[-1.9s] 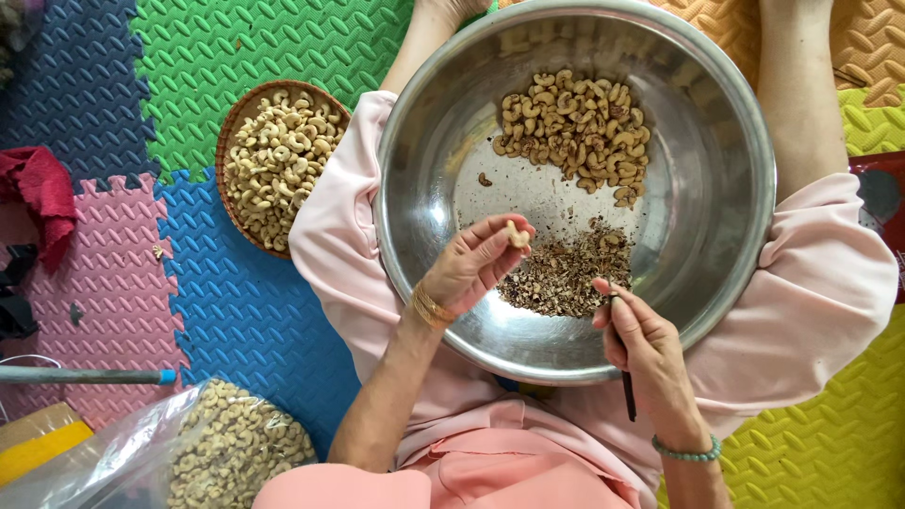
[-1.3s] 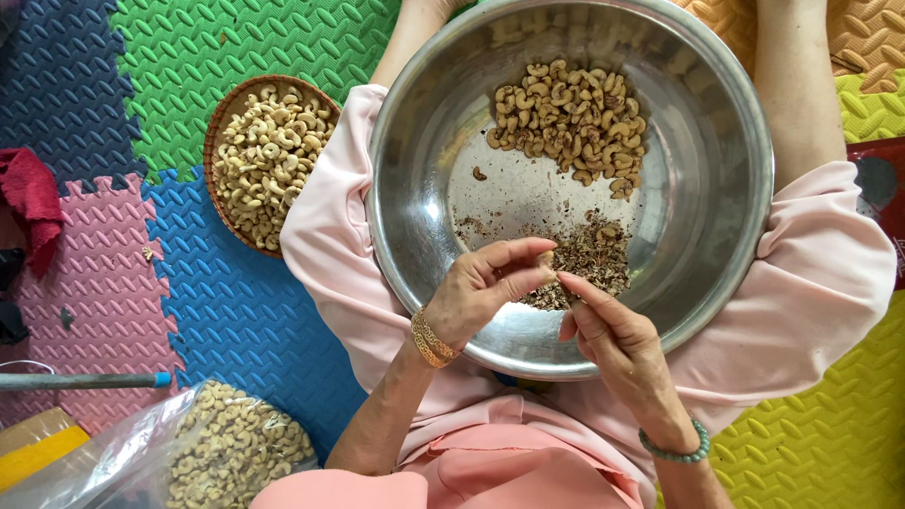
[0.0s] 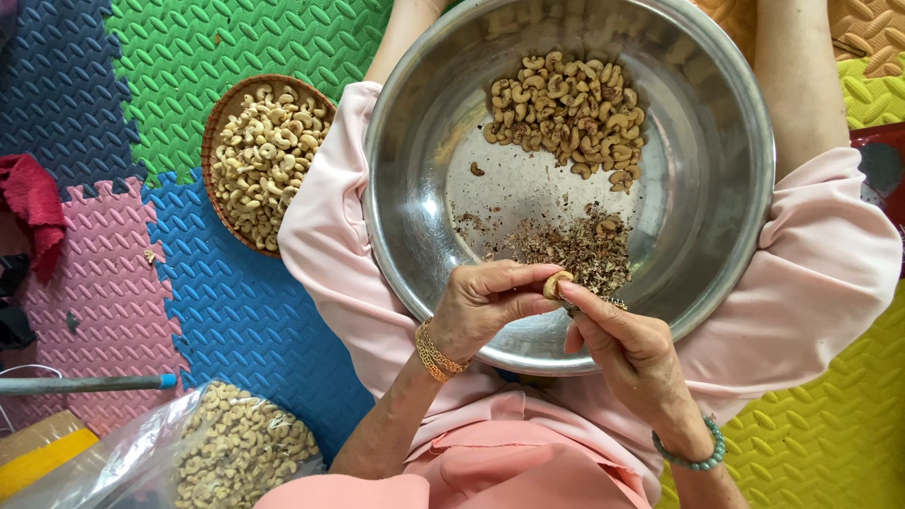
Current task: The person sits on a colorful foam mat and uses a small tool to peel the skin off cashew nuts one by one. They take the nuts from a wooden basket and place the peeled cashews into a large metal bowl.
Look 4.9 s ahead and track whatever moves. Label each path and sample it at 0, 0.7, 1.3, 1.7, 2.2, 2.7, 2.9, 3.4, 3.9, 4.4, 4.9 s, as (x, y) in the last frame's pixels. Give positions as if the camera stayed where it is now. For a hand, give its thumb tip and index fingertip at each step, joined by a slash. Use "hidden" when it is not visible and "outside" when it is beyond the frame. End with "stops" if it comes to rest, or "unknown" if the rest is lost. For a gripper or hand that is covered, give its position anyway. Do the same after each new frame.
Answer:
left hand: (550, 306)/(557, 267) (550, 308)/(551, 272) (554, 304)/(550, 272) (556, 302)/(547, 269) (536, 291)/(548, 272) (532, 296)/(547, 270) (538, 297)/(551, 271) (541, 296)/(550, 271) (542, 292)/(546, 269) (543, 296)/(550, 271) (547, 298)/(544, 270)
right hand: (585, 321)/(565, 288) (574, 322)/(569, 280) (570, 315)/(569, 276) (571, 309)/(562, 270) (576, 322)/(564, 279) (576, 329)/(564, 292) (580, 325)/(570, 291) (582, 324)/(569, 290) (575, 318)/(557, 293) (575, 316)/(556, 294) (572, 311)/(555, 289)

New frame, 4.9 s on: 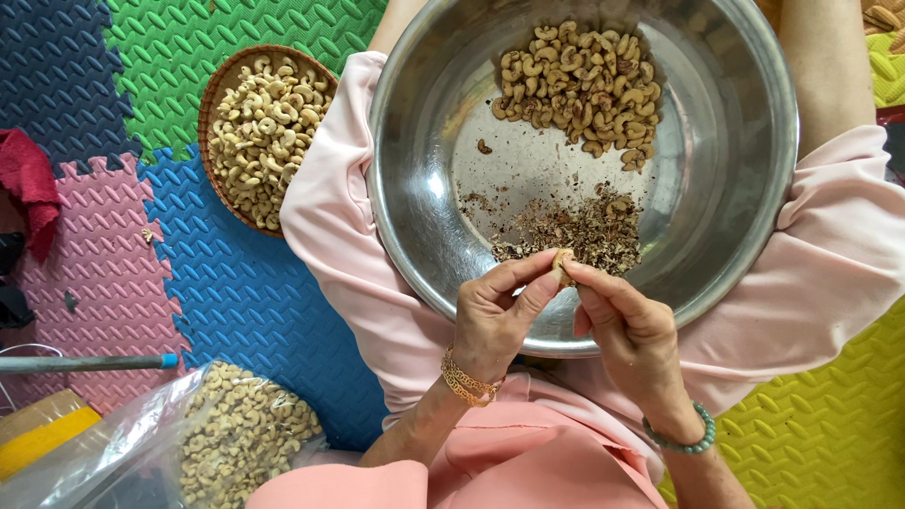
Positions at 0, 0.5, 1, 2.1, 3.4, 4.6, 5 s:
cashew nut: (563, 263) (559, 264) (560, 271) (566, 274) (565, 267) (567, 278) (562, 283)
small dark-handled peeling knife: hidden (586, 285) (580, 289) (589, 292) (604, 280) (587, 293) (579, 293)
left hand: (557, 276)/(554, 248) (552, 275)/(552, 246) (558, 283)/(558, 250) (564, 290)/(564, 257) (560, 280)/(562, 251) (565, 291)/(567, 261) (563, 291)/(564, 262)
right hand: (582, 290)/(565, 268) (589, 298)/(586, 256) (584, 301)/(571, 260) (596, 306)/(583, 262) (610, 291)/(595, 256) (593, 305)/(581, 263) (585, 302)/(570, 267)

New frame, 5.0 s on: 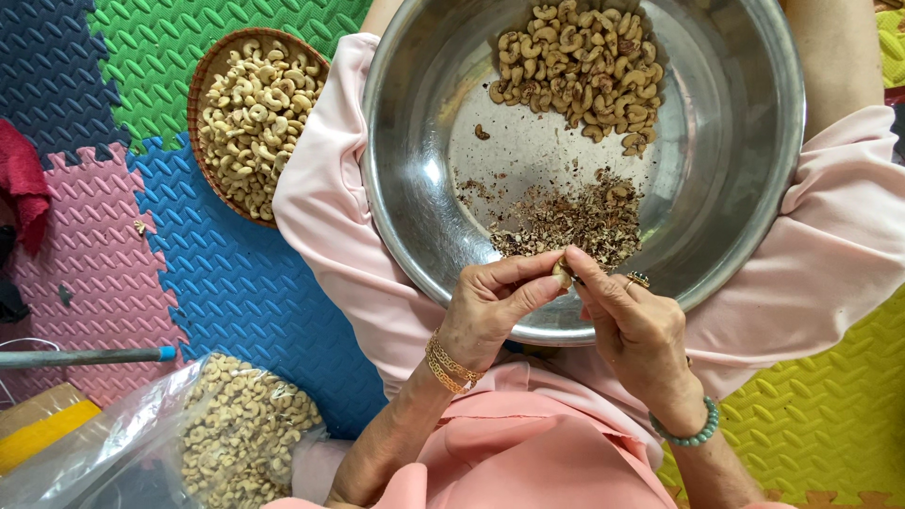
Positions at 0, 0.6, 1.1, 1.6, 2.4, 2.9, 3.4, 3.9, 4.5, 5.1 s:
small dark-handled peeling knife: (578, 281) (587, 277) (624, 260) (584, 283) (578, 290) (578, 288) (581, 285) (581, 283) (583, 276) (584, 268)
left hand: (562, 279)/(563, 250) (567, 286)/(566, 258) (557, 277)/(563, 240) (547, 270)/(558, 239) (546, 264)/(553, 237) (545, 264)/(550, 236) (547, 271)/(550, 243) (549, 267)/(553, 241) (549, 258)/(556, 233) (560, 264)/(565, 239)
right hand: (585, 290)/(569, 255) (589, 284)/(578, 251) (624, 270)/(614, 226) (592, 297)/(581, 248) (589, 303)/(579, 255) (587, 299)/(577, 253) (587, 298)/(577, 253) (587, 293)/(579, 252) (613, 278)/(606, 240) (591, 282)/(581, 245)

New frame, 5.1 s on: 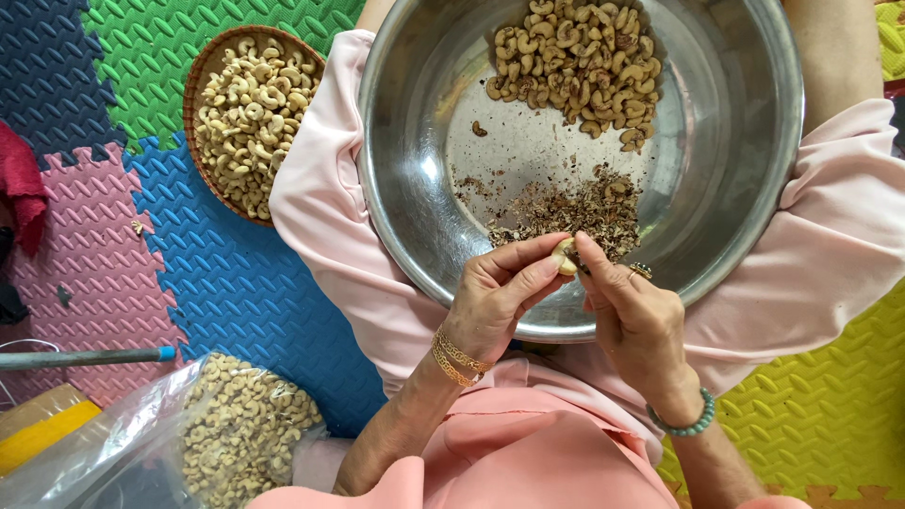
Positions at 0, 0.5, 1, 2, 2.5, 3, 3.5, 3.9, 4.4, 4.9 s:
cashew nut: (564, 254) (560, 252) (560, 255) (561, 269) (546, 254) stops
small dark-handled peeling knife: (581, 264) (621, 270) (590, 279) (608, 310) (572, 280) (565, 281) (575, 276) (583, 272) (572, 287) (579, 293)
left hand: (558, 260)/(562, 235) (554, 261)/(559, 232) (549, 252)/(551, 231) (556, 282)/(553, 251) (534, 257)/(544, 243) (535, 260)/(542, 246) (542, 259)/(551, 246) (542, 262)/(552, 243) (540, 277)/(541, 245) (533, 264)/(542, 241)
right hand: (589, 278)/(578, 241) (610, 274)/(601, 228) (599, 289)/(575, 254) (587, 282)/(578, 258) (582, 291)/(564, 252) (575, 291)/(554, 261) (574, 287)/(556, 264) (598, 279)/(579, 251) (582, 302)/(563, 269) (588, 303)/(567, 271)

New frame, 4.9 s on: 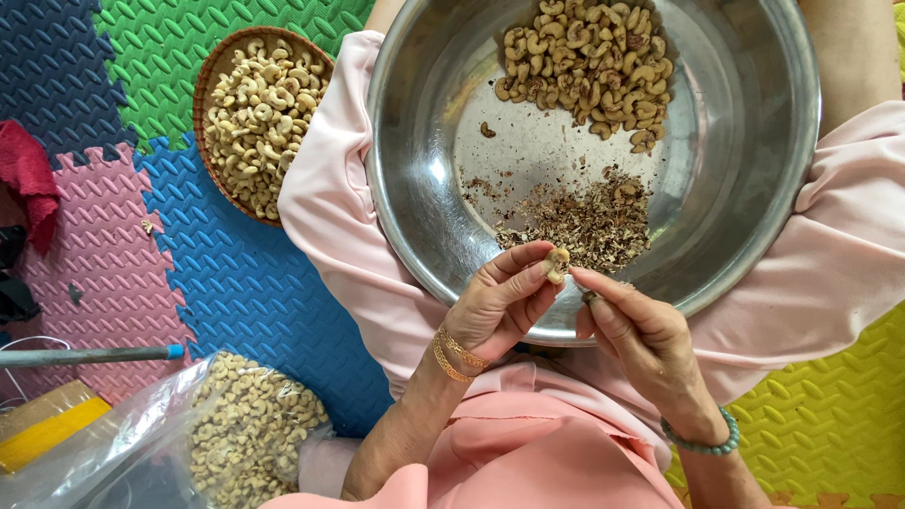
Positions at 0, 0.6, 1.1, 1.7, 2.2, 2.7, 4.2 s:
right hand: (598, 308)/(576, 275) (589, 306)/(566, 276) (590, 301)/(568, 272) (587, 298)/(569, 268) (584, 293)/(571, 262) (600, 290)/(577, 260) (596, 295)/(578, 259)

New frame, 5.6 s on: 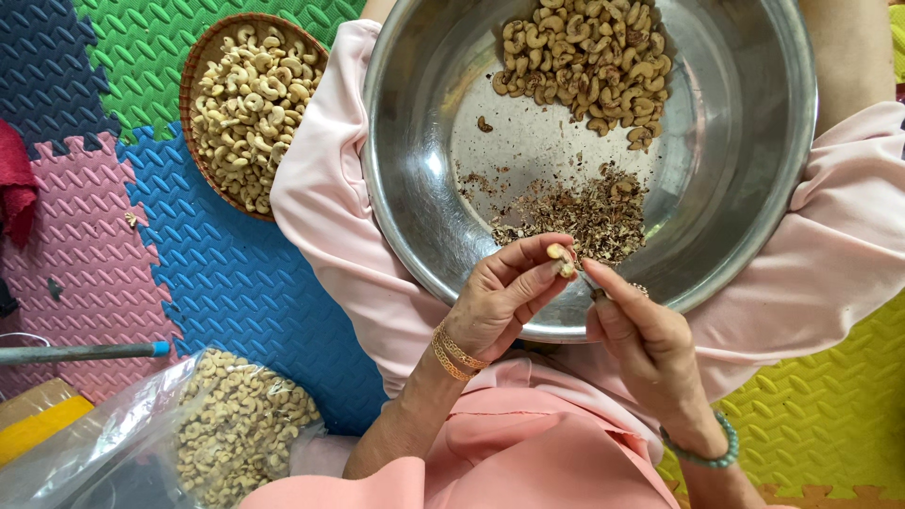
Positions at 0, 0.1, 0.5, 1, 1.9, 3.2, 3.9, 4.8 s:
right hand: (603, 312)/(593, 267) (599, 305)/(589, 266) (594, 300)/(581, 263) (597, 298)/(583, 265) (608, 293)/(592, 264) (592, 291)/(573, 258) (594, 294)/(575, 260) (600, 308)/(578, 273)

